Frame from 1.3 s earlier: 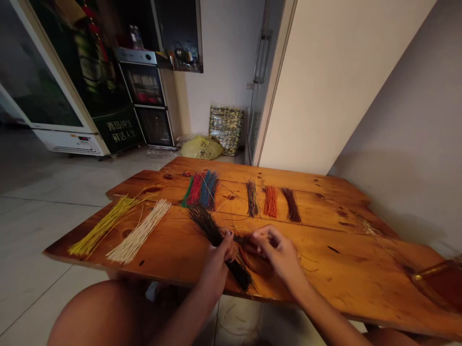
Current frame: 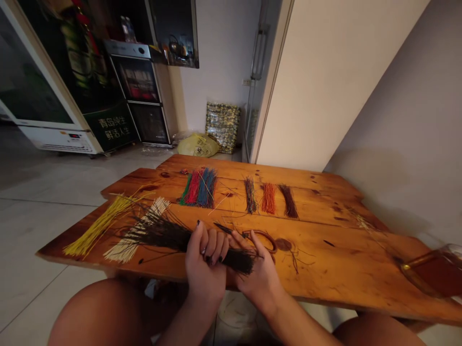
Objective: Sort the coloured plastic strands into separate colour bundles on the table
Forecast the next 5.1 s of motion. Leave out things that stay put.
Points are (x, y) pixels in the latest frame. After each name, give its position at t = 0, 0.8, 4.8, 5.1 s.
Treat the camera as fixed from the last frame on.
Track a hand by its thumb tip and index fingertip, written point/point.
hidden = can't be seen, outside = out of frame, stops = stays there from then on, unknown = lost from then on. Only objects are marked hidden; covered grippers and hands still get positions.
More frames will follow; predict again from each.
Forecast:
bundle of black plastic strands: (193, 245) (200, 245) hidden (281, 251)
left hand: (203, 224)/(202, 253) (227, 237)/(221, 251) unknown
right hand: (252, 229)/(239, 232) (251, 228)/(231, 237) unknown

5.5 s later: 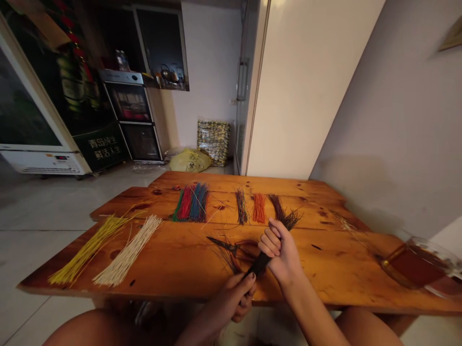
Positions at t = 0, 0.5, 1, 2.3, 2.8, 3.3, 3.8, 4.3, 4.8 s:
bundle of black plastic strands: (266, 256) (275, 244) (263, 250) (265, 254) (272, 255) (261, 256) (231, 239) stops
left hand: (255, 272)/(251, 292) (227, 253)/(236, 264) (226, 244)/(233, 238) (227, 245)/(236, 240) (261, 279)/(265, 282) (257, 271)/(258, 279) (237, 255)/(238, 258) (235, 259)/(232, 250) (234, 262)/(232, 252)
right hand: (272, 221)/(280, 238) (292, 216)/(301, 233) (285, 217)/(288, 236) (284, 217)/(283, 238) (286, 214)/(293, 231) (315, 203)/(299, 207) (236, 248)/(236, 247) (234, 247)/(233, 243) (234, 246)/(233, 248)

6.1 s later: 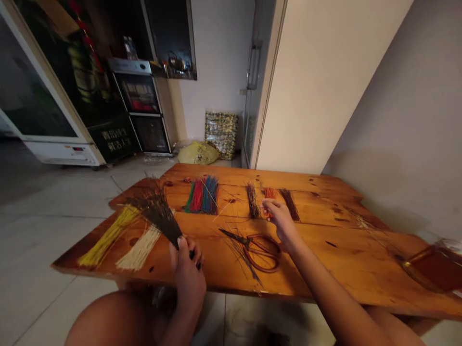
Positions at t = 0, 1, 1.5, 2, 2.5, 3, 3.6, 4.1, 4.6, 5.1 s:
bundle of black plastic strands: (170, 229) (177, 238) (265, 251) (298, 231) (296, 235) (300, 234) (295, 237) (299, 246) (291, 257) (237, 289)
left hand: (186, 237)/(189, 247) (187, 245)/(192, 252) (272, 274)/(271, 273) (251, 255)/(255, 263) (255, 235)/(261, 231) (246, 234)/(254, 228) (290, 247)/(290, 250) (308, 266)/(299, 263) (305, 257)/(293, 268) (249, 290)/(241, 304)
right hand: (263, 202)/(261, 204) (216, 190)/(217, 190) (256, 238)/(263, 252) (309, 199)/(315, 215) (306, 204)/(311, 220) (310, 206)/(314, 222) (308, 205)/(312, 222) (323, 205)/(328, 223) (312, 208)/(317, 224) (291, 216)/(296, 229)

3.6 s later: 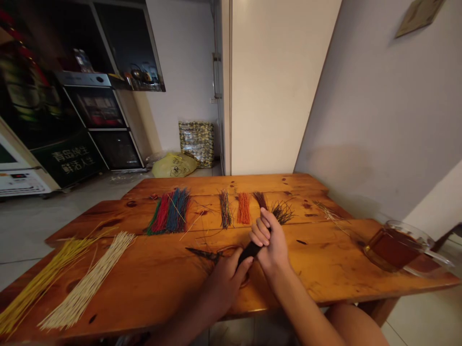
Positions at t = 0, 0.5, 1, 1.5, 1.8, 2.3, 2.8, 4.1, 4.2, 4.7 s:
bundle of black plastic strands: (254, 246) (256, 257) (248, 271) (191, 324) (152, 340) (240, 305) (255, 282) (254, 279) (248, 278) (234, 279)
left hand: (251, 258)/(255, 260) (264, 280)/(259, 276) (261, 269)/(252, 283) (203, 323)/(199, 341) (168, 312)/(163, 342) (244, 279)/(249, 302) (255, 291)/(256, 306) (256, 302)/(260, 302) (252, 295)/(256, 303) (240, 288)/(238, 287)
right hand: (262, 210)/(269, 228) (278, 208)/(285, 226) (266, 213)/(273, 229) (249, 224)/(256, 237) (228, 252)/(231, 252) (237, 269)/(234, 286) (259, 236)/(266, 254) (264, 238)/(254, 232) (264, 240)/(248, 235) (227, 269)/(228, 289)

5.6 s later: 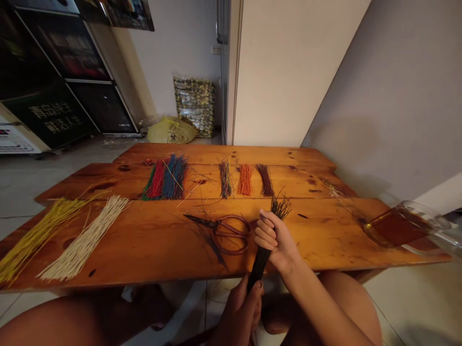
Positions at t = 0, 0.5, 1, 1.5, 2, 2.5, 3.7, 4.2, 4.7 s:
bundle of black plastic strands: (261, 260) (238, 284) (224, 286) (217, 289) (209, 311) (191, 291) (140, 260) (186, 238) (238, 233)
red-handled scissors: (217, 226) (217, 226) (217, 226) (217, 226) (217, 226) (217, 226) (258, 221) (290, 246) (313, 264)
left hand: (262, 280)/(263, 292) (237, 316)/(239, 321) (231, 294)/(231, 303) (231, 284)/(235, 283) (243, 296)/(229, 297) (219, 258)/(209, 277) (177, 225)/(163, 242) (212, 209)/(203, 224) (267, 212)/(256, 223)
right hand: (262, 211)/(275, 229) (245, 231)/(248, 258) (237, 234)/(245, 258) (241, 234)/(250, 258) (248, 232)/(257, 256) (233, 236)/(224, 230) (259, 229)/(256, 227) (280, 252)/(283, 259) (309, 278)/(302, 275)

